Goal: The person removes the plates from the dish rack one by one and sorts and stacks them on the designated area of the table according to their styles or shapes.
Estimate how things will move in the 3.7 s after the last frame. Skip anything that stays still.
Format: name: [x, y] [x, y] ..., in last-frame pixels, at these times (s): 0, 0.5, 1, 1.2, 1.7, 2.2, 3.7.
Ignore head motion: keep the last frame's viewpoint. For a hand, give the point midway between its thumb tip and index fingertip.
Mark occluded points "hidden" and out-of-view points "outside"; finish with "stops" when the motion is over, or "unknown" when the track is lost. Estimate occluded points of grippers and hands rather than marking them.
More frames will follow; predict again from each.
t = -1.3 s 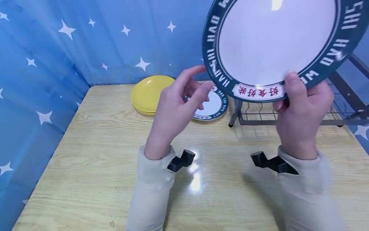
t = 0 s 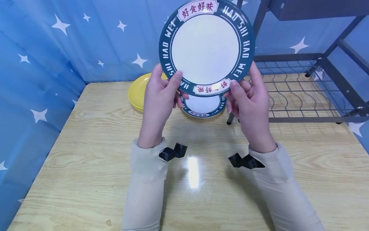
white plate with dark teal lettered rim: [206, 47] [201, 61] [198, 76] [198, 81] [199, 87] [201, 95] [202, 100]
left hand: [184, 66] [181, 67] [180, 81] [181, 85] [185, 91] [187, 99] [188, 104]
right hand: [242, 67] [230, 74] [221, 85] [222, 88] [222, 92] [222, 100] [222, 105]

